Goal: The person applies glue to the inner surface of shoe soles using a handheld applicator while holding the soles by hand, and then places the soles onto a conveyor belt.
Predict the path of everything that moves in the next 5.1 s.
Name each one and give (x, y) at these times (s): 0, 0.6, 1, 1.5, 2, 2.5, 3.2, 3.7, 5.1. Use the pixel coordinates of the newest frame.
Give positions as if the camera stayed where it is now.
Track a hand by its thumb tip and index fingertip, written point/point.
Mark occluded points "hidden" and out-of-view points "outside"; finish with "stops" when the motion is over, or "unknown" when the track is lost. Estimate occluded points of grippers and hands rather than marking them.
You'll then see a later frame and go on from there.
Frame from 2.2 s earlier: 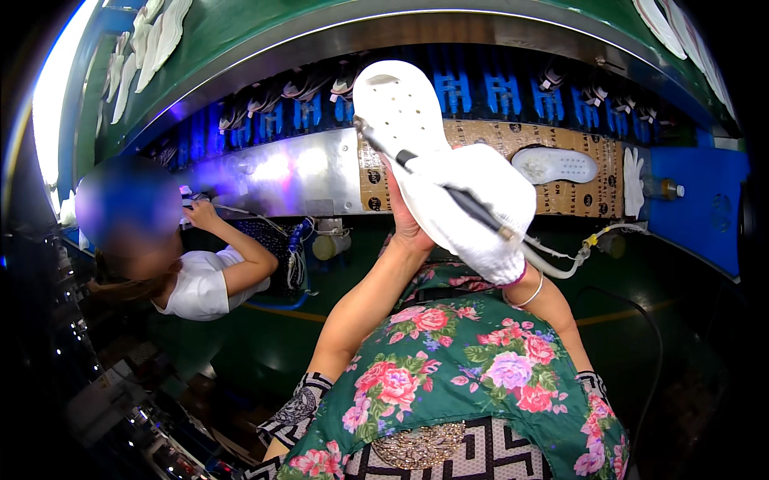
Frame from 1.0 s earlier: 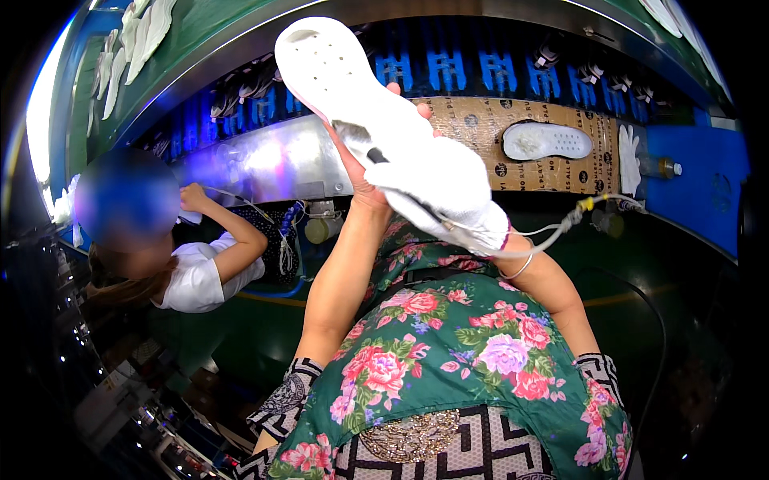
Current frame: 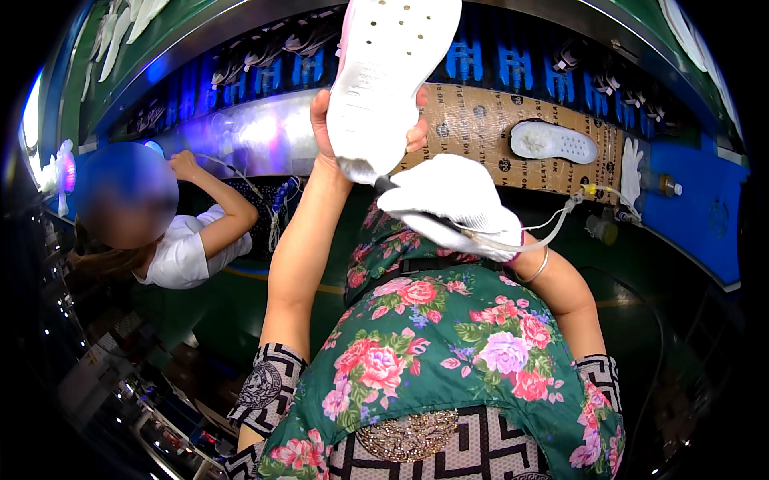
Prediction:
glue applicator brush with hose: (415, 204) (423, 207) (416, 192) (410, 202) (485, 93) (423, 192) (487, 134) (460, 135) (420, 197)
white shoe sole with pink trim: (384, 74) (429, 95) (406, 80) (388, 76) (408, 115) (374, 80) outside outside hidden
left hand: (306, 95)/(413, 67) (325, 81)/(426, 72) (307, 82)/(410, 64) (308, 82)/(413, 70) (362, 104)/(422, 101) (301, 91)/(395, 67) (148, 46)/outside outside (297, 113)/(326, 102)
right hand: (406, 213)/(389, 201) (407, 219)/(400, 206) (400, 208)/(400, 193) (404, 200)/(399, 188) (464, 89)/(463, 76) (409, 205)/(405, 186) (496, 130)/(493, 116) (464, 132)/(459, 119) (411, 211)/(403, 197)

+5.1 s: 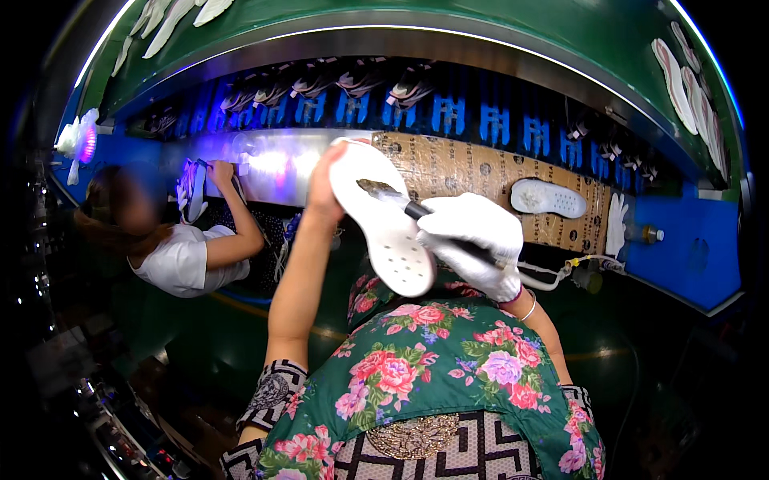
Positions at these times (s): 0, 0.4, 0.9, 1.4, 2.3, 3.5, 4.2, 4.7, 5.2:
glue applicator brush with hose: (439, 226) (444, 230) (470, 199) (455, 201) (430, 208) (438, 213) (428, 236) (428, 226) (431, 223)
white shoe sole with pink trim: (382, 218) (420, 213) (430, 195) (427, 189) (398, 173) (387, 136) (431, 160) (427, 183) (420, 172)
left hand: (334, 145)/(360, 141) (366, 185)/(435, 185) (373, 166)/(445, 152) (378, 162)/(443, 156) (338, 146)/(419, 144) (334, 110)/(415, 122) (401, 105)/(454, 141) (463, 144)/(441, 168) (456, 138)/(436, 158)
right hand: (429, 238)/(426, 223) (445, 242)/(434, 226) (460, 210)/(457, 190) (448, 212)/(443, 192) (424, 219)/(419, 202) (423, 223)/(420, 212) (422, 248)/(414, 235) (421, 237)/(413, 227) (421, 234)/(413, 222)

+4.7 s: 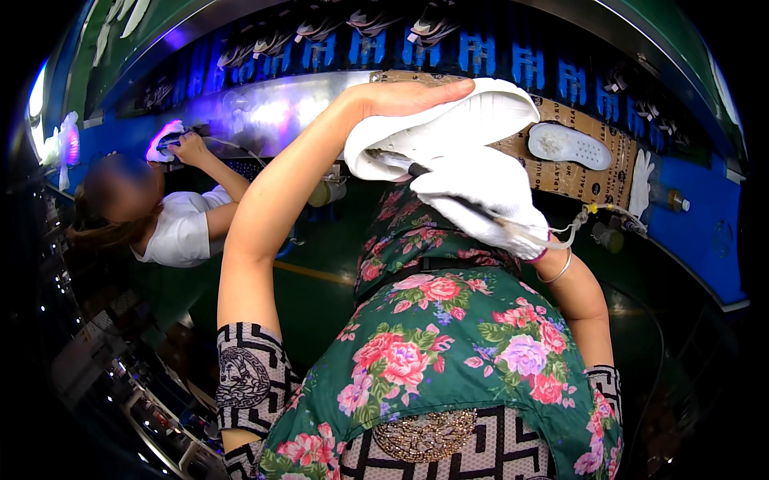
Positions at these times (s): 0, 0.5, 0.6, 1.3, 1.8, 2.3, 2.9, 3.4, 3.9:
glue applicator brush with hose: (442, 186) (445, 182) (435, 205) (481, 134) (457, 159) (474, 151) (479, 143) (485, 135) (447, 159)
white shoe sole with pink trim: (439, 130) (429, 116) (429, 116) (422, 114) (401, 121) (410, 111) (449, 114) (444, 106) (428, 96)
left hand: (482, 86)/(454, 110) (472, 78)/(447, 99) (466, 73)/(441, 101) (412, 96)/(439, 91) (346, 116)/(409, 97) (363, 120)/(427, 81) (416, 123)/(469, 107) (414, 110)/(472, 99) (390, 99)/(461, 82)
right hand: (434, 199)/(424, 188) (434, 195)/(424, 181) (428, 211)/(417, 202) (466, 141)/(465, 124) (437, 164)/(435, 142) (460, 167)/(456, 138) (481, 169)/(484, 125) (470, 164)/(483, 125) (453, 169)/(458, 127)

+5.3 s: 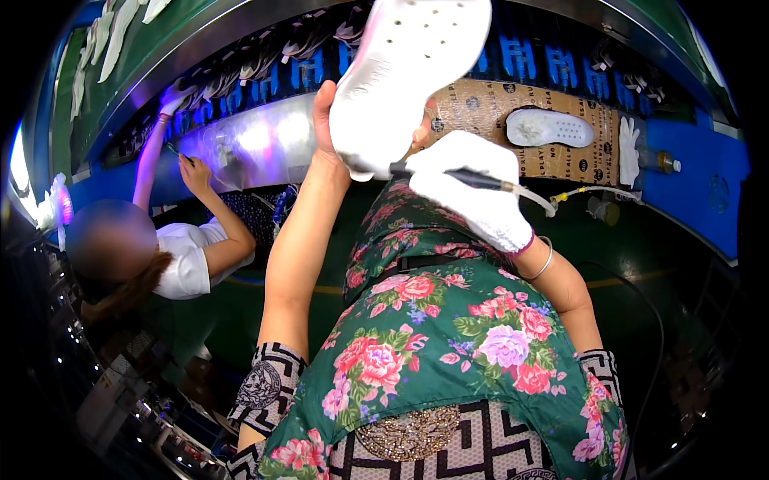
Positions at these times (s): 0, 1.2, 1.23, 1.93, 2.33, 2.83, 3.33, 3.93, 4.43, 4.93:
glue applicator brush with hose: (437, 174) (411, 197) (409, 199) (408, 199) (421, 167) (428, 141) (426, 136) (441, 131) (399, 162) (407, 148)
white shoe sole with pink trim: (396, 74) (395, 87) (389, 84) (368, 99) (312, 88) outside outside outside outside hidden
white shoe sole with pink trim: hidden hidden hidden hidden hidden outside outside (156, 24) (338, 186) (378, 165)
left hand: (312, 81)/(417, 64) (328, 65)/(413, 59) (324, 65)/(411, 57) (320, 96)/(385, 82) (265, 94)/(345, 62) outside outside (141, 80)/(132, 85) (287, 120)/(307, 110) (325, 146)/(410, 139)
right hand: (416, 190)/(412, 171) (398, 205)/(396, 191) (396, 211)/(394, 198) (398, 206)/(390, 195) (414, 174)/(412, 171) (429, 138)/(424, 127) (425, 132)/(419, 123) (443, 126)/(437, 114) (395, 175)/(388, 149) (404, 157)/(404, 146)

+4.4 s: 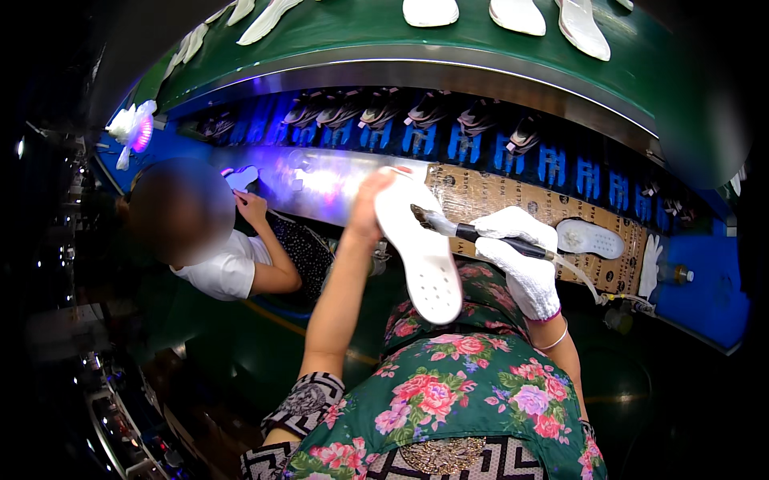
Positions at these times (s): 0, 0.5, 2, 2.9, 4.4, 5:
glue applicator brush with hose: (487, 238) (490, 229) (470, 252) (463, 260) (466, 278) (475, 267)
white shoe sole with pink trim: (419, 244) (455, 238) (450, 204) (434, 167) (482, 209) (476, 220)
left hand: (390, 173)/(407, 171) (411, 207)/(482, 224) (391, 182)/(467, 184) (375, 162)/(455, 166) (474, 165)/(499, 191) (506, 193)/(479, 206)
right hand: (481, 247)/(481, 225) (485, 236)/(488, 227) (465, 259)/(457, 245) (455, 263)/(447, 255) (460, 285)/(450, 274) (467, 275)/(460, 265)

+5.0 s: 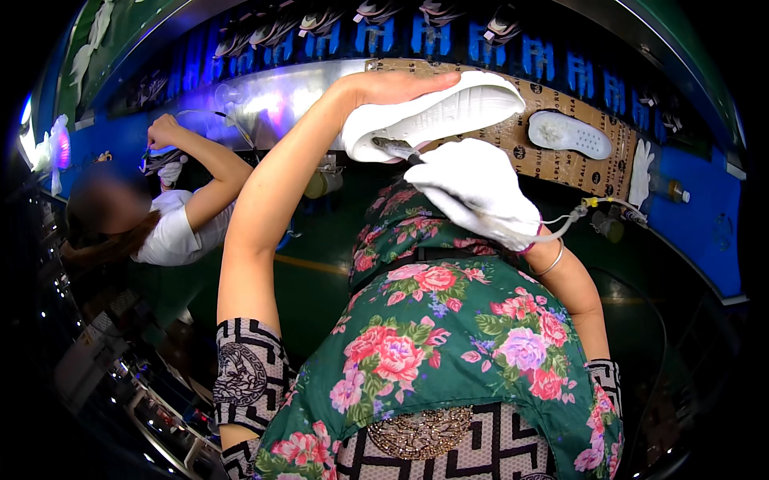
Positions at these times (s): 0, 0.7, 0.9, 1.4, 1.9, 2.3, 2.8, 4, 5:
glue applicator brush with hose: (435, 178) (467, 144) (480, 118) (463, 135) (479, 134) (478, 105) (456, 128) (441, 165) (446, 178)
white shoe sole with pink trim: (430, 118) (419, 81) (430, 90) (432, 116) (415, 96) (445, 98) (441, 79) (403, 54) (466, 72)
left hand: (465, 81)/(436, 100) (392, 21)/(443, 45) (389, 48)/(447, 54) (404, 111)/(435, 109) (361, 98)/(438, 69) (407, 98)/(462, 83) (399, 86)/(476, 84) (345, 57)/(440, 50) (371, 34)/(472, 53)
right hand: (427, 189)/(415, 177) (460, 147)/(455, 130) (471, 122)/(473, 104) (456, 141)/(457, 128) (464, 152)/(465, 125) (473, 138)/(480, 97) (456, 142)/(459, 102) (438, 176)/(424, 159) (429, 192)/(427, 175)

